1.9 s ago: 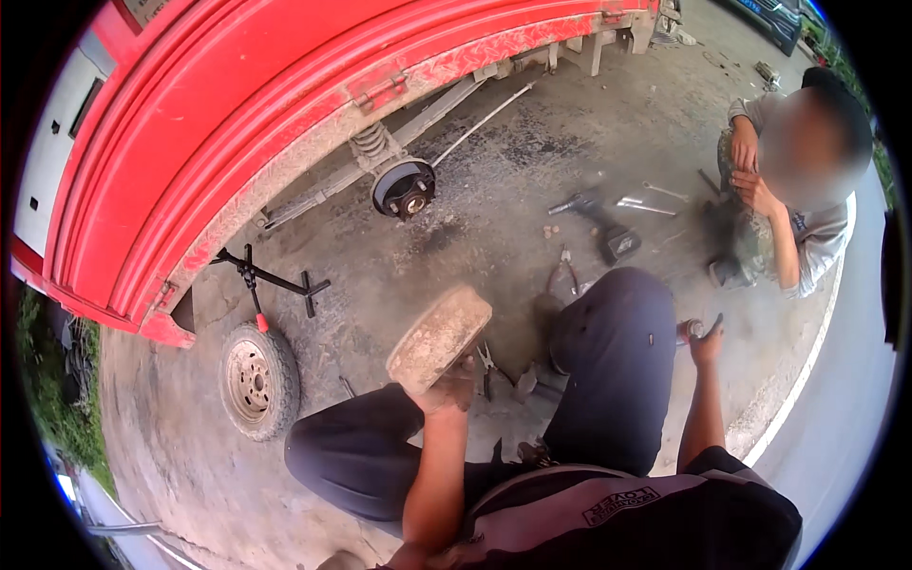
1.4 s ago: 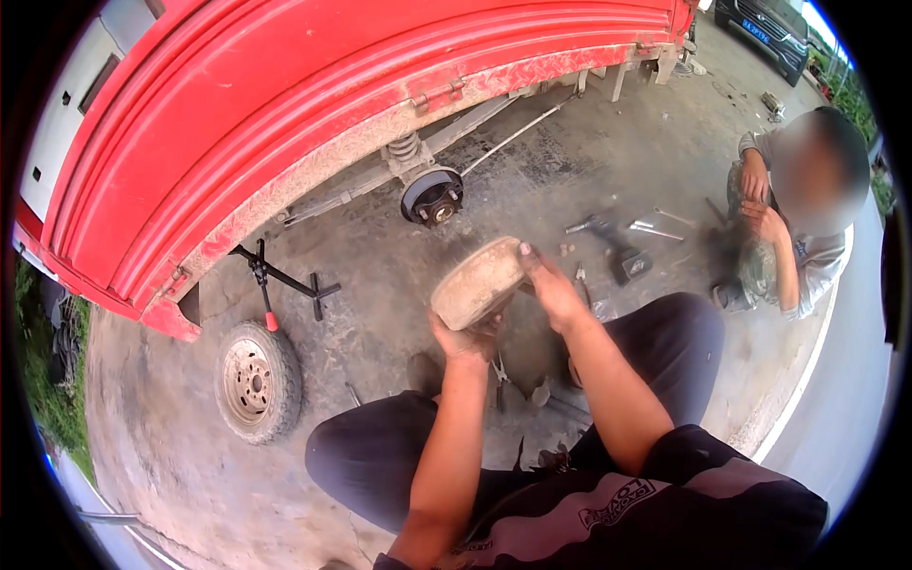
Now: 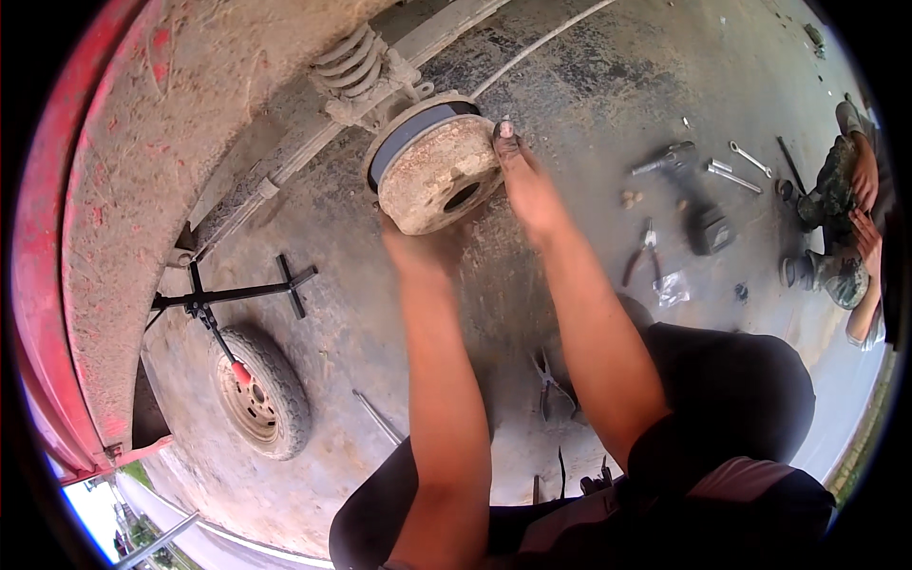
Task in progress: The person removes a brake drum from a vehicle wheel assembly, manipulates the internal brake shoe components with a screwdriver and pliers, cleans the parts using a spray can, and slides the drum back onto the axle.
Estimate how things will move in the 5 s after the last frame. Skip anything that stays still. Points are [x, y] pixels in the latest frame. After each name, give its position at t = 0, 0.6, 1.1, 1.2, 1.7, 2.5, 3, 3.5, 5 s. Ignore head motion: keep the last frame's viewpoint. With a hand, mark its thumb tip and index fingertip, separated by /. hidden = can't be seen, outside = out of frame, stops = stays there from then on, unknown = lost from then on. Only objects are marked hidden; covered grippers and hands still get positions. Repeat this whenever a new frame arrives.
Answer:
rusty brake drum: [439, 174] [452, 187] [461, 177] [463, 179] [468, 178] [447, 157] [438, 151] [433, 138] [390, 182]
left hand: [384, 194]/[423, 163] [385, 196]/[424, 160] [365, 209]/[397, 187] [369, 208]/[401, 182] [367, 202]/[390, 179] [359, 197]/[378, 170] [342, 204]/[349, 186] [350, 194]/[358, 182] [402, 204]/[411, 192]
right hand: [504, 121]/[496, 139] [478, 128]/[485, 131] [506, 151]/[477, 161] [504, 146]/[482, 159] [504, 149]/[477, 158] [493, 144]/[469, 151] [509, 88]/[483, 104] [512, 98]/[482, 109] [460, 113]/[473, 111]

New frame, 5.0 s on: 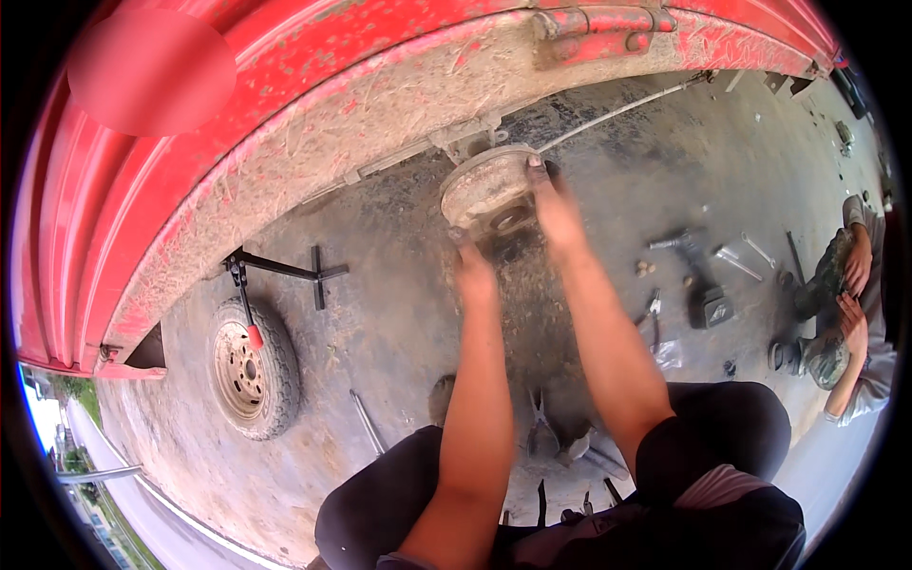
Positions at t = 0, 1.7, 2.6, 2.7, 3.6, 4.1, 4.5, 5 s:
left hand: [460, 226]/[466, 220] [444, 499]/[428, 452] [498, 521]/[485, 466] [493, 531]/[480, 475] [461, 498]/[446, 450] [541, 445]/[530, 381] [497, 390]/[482, 342] [489, 364]/[478, 325]
right hand: [530, 163]/[536, 165] [518, 173]/[544, 175] [556, 174]/[536, 193] [523, 174]/[542, 169] [583, 266]/[595, 272] [750, 221]/[753, 223] [693, 257]/[691, 243] [653, 251]/[650, 242]

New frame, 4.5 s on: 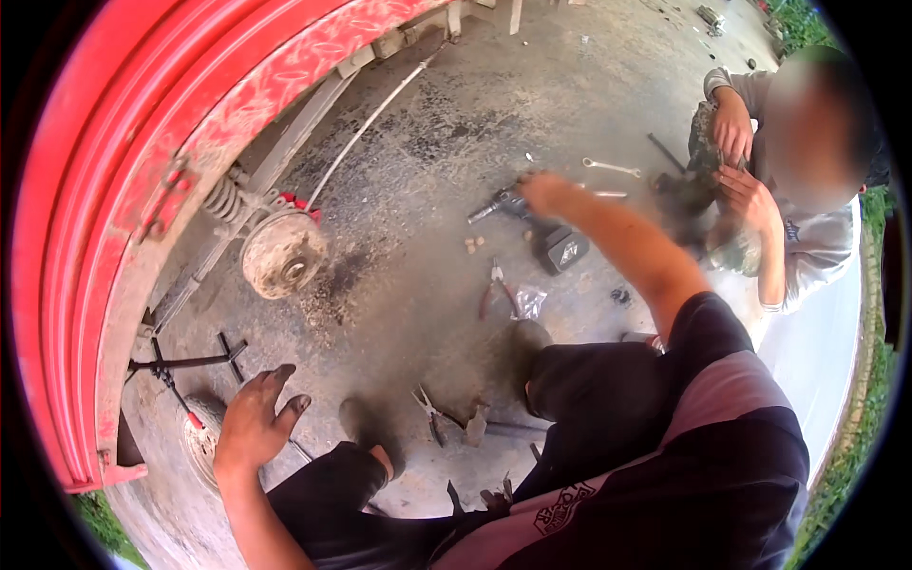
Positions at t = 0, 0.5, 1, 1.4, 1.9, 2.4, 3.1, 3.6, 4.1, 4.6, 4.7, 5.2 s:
silver deep socket: [573, 185] [573, 185] [573, 185] [571, 182] [510, 215] [492, 208] hidden hidden hidden [487, 219] stops
left hand: [302, 403]/[285, 371] [310, 385]/[298, 358] [322, 391]/[311, 361] [322, 391]/[313, 359] [341, 391]/[331, 358] [336, 399]/[327, 367] [334, 400]/[325, 367] [337, 399]/[326, 365] [334, 405]/[324, 371] [407, 337]/[404, 312] [446, 273]/[442, 255] [478, 234]/[475, 228]
right hand: [528, 208]/[524, 194] [490, 219]/[485, 212] [508, 221]/[506, 208] [578, 188]/[575, 177] [517, 215]/[509, 211] [496, 231]/[490, 214] [478, 241]/[477, 234] [475, 244]/[477, 235] [493, 235]/[490, 227] [502, 221]/[499, 215] [501, 221]/[497, 216] [545, 228]/[555, 213]

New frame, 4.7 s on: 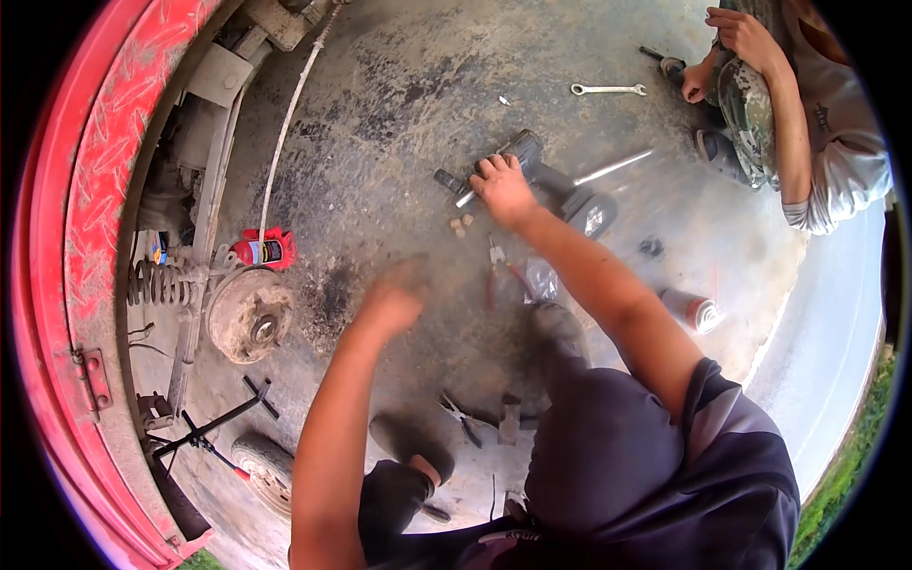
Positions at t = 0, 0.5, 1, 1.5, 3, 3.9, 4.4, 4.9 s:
cordless impact wrench: [553, 180] [548, 180] [562, 200] [519, 44] outside outside stops
silver deep socket: [466, 198] [476, 193] [476, 179] [426, 8] outside stops
left hand: [431, 280]/[424, 257] [467, 211]/[462, 203] [464, 200]/[453, 173] [198, 347]/[180, 338] [221, 350]/[243, 343] stops
right hand: [487, 191]/[482, 185] [544, 186]/[551, 164] [564, 195]/[552, 183] [511, 25]/[504, 28] outside outside stops

